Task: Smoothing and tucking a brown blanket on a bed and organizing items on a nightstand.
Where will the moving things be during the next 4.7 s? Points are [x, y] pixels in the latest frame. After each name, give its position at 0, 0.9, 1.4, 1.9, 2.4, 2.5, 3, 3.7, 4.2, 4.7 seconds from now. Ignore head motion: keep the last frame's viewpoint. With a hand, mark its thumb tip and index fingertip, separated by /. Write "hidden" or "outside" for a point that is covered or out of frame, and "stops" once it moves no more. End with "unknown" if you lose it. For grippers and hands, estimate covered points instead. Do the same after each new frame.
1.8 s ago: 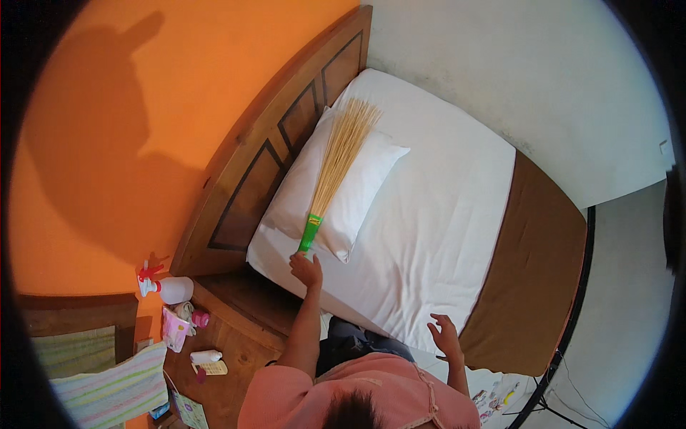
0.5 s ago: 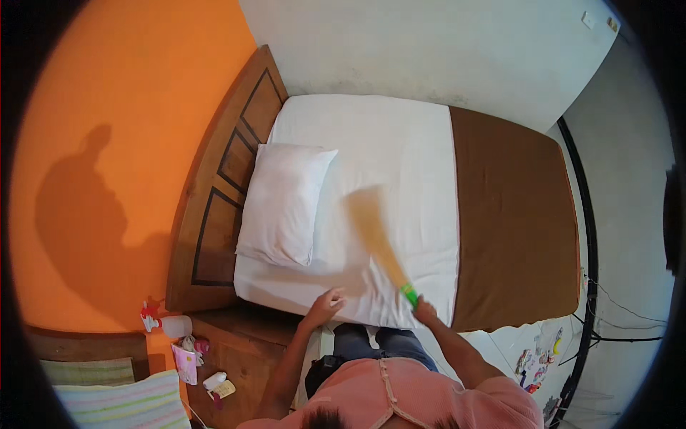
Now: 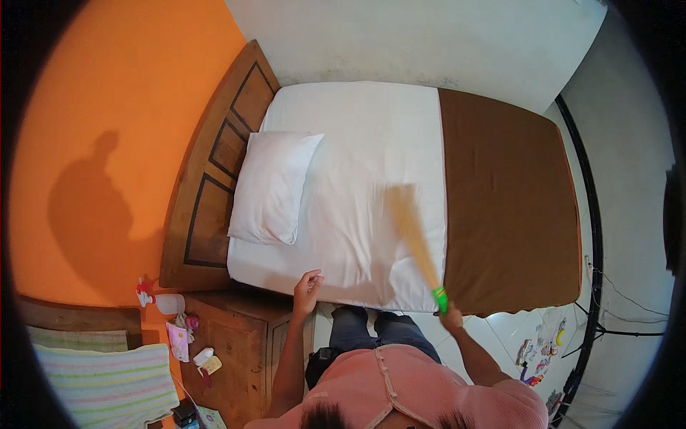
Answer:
stick broom with green handle: [420, 252] [412, 288] [384, 300] [362, 288] [384, 257] [400, 238] [376, 233] stops
left hand: [318, 279]/[318, 272] [284, 344]/[286, 337] [263, 358]/[265, 351] [258, 379]/[257, 373] [251, 393]/[251, 387] [248, 393]/[247, 388] [242, 396]/[239, 391] [221, 406]/[217, 401] [230, 404]/[218, 396] [241, 399]/[223, 392]
right hand: [442, 316]/[447, 310] [439, 361]/[445, 351] [428, 365]/[433, 356] [405, 351]/[409, 345] [404, 332]/[414, 326] [403, 313]/[417, 308] [307, 313]/[306, 300] [265, 384]/[261, 377] [270, 395]/[255, 387] [263, 393]/[256, 386]

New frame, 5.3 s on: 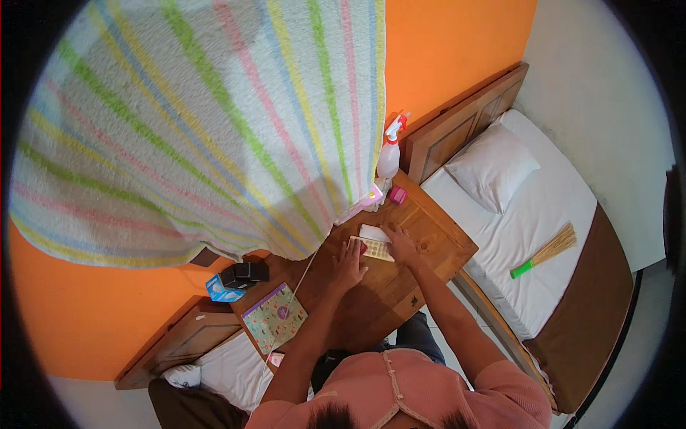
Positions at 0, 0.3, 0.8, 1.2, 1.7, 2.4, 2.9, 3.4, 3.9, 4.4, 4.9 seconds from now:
cream remote control: [373, 249] [378, 257] [384, 283] [390, 282] [390, 282] [390, 282] [386, 297] [346, 299] stops
small white bottle: [374, 233] [386, 243] [395, 266] [405, 273] [429, 256] [421, 258] [399, 283] [373, 312] [374, 311] [373, 307] [372, 305]
maroon comb: [359, 248] [364, 254] [365, 277] [366, 295] stops
pink tissue pack: [363, 202] [363, 202] [363, 202] [357, 210] [354, 223] [365, 249] [360, 253] stops
crumpled beige cloth: [381, 191] [381, 191] [381, 191] [389, 188] [387, 203] [399, 234] [398, 240] stops
small black box: [253, 272] [253, 272] [253, 272] [253, 272] [253, 272] [253, 272] [253, 272] [252, 273] [245, 274] [229, 274] [229, 274]
left hand: [368, 268]/[359, 241] [369, 283]/[364, 255] [374, 272]/[365, 247] [384, 211]/[382, 183] [386, 224]/[384, 200] [380, 260]/[373, 236] [397, 295]/[394, 267] [257, 277]/[253, 255] [260, 269]/[245, 247] [242, 278]/[230, 259] [257, 274]/[238, 256]
right hand: [389, 245]/[385, 225] [398, 260]/[394, 240] [405, 283]/[406, 263] [411, 291]/[410, 271] [434, 276]/[431, 257] [422, 262]/[424, 244] [401, 291]/[399, 272] [383, 310]/[380, 292] stops

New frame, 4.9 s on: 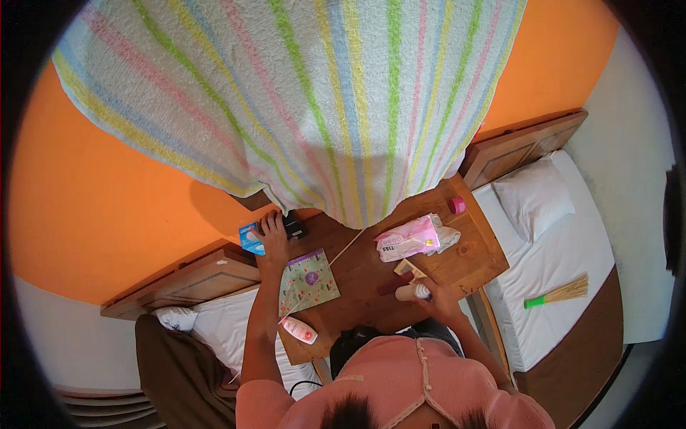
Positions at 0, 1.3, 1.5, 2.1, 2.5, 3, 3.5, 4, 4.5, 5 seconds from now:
small white bottle: [413, 292] [407, 294] [403, 296] [377, 281] [312, 223] [317, 214] [309, 221] [304, 217] stops
pink and white lotion bottle: [299, 330] [299, 330] [299, 330] [299, 330] [299, 330] [299, 330] [299, 330] [299, 330] [299, 329] [316, 348]
left hand: [290, 236]/[275, 213] [292, 210]/[280, 215] [288, 213]/[274, 216] [376, 290]/[374, 266] [322, 227]/[310, 214] [313, 214]/[308, 204] [299, 214]/[298, 207] [339, 242]/[336, 228] [314, 322]/[300, 324] [325, 344]/[309, 329]
right hand: [415, 301]/[417, 283] [406, 303]/[408, 285] [405, 304]/[407, 286] [376, 291]/[375, 270] [395, 295]/[396, 277] [409, 301]/[411, 287] [413, 294]/[416, 282] [418, 294]/[425, 271] [419, 299]/[428, 276] [417, 300]/[427, 272]

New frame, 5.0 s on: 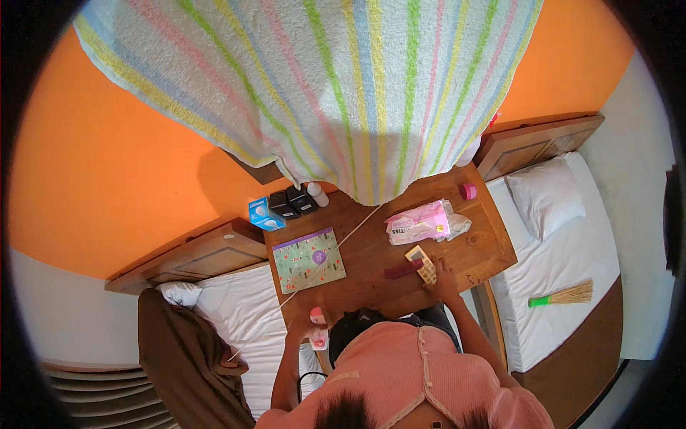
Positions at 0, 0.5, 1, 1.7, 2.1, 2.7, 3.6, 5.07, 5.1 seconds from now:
cream remote control: [422, 265] [421, 264] [424, 258] [425, 259] [427, 258] [419, 261] [409, 266] hidden hidden
maroon comb: [403, 269] [403, 269] [403, 269] [403, 269] [403, 269] [410, 280] [415, 284] stops
pink and white lotion bottle: [318, 328] [325, 211] [337, 192] [340, 192] [341, 191] [332, 192] stops
left hand: [327, 325]/[312, 309] [329, 212]/[316, 201] [335, 190]/[328, 180] [332, 186]/[329, 184] [333, 187]/[330, 183] [392, 283]/[397, 263] [360, 258]/[361, 235] unknown
right hand: [424, 287]/[436, 259] [423, 288]/[437, 258] [423, 289]/[436, 261] [423, 289]/[437, 261] [424, 288]/[436, 257] [429, 282]/[434, 262] [421, 283]/[418, 257] [442, 272]/[449, 254] [443, 270]/[451, 252]

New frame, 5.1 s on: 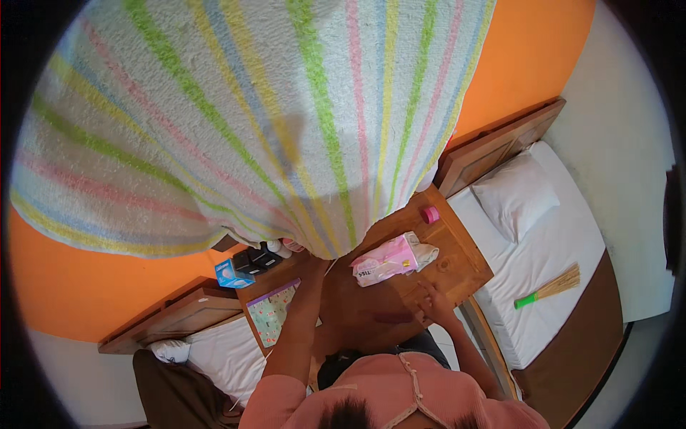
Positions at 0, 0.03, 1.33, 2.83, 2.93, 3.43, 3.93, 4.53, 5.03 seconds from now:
small magenta jar: [430, 214] [430, 214] [385, 245] [315, 259] [316, 255] [307, 262] [299, 268] [295, 259] [292, 261]
right hand: [417, 302]/[421, 283] [418, 300]/[422, 280] [387, 251]/[388, 233] [386, 327]/[384, 303] stops

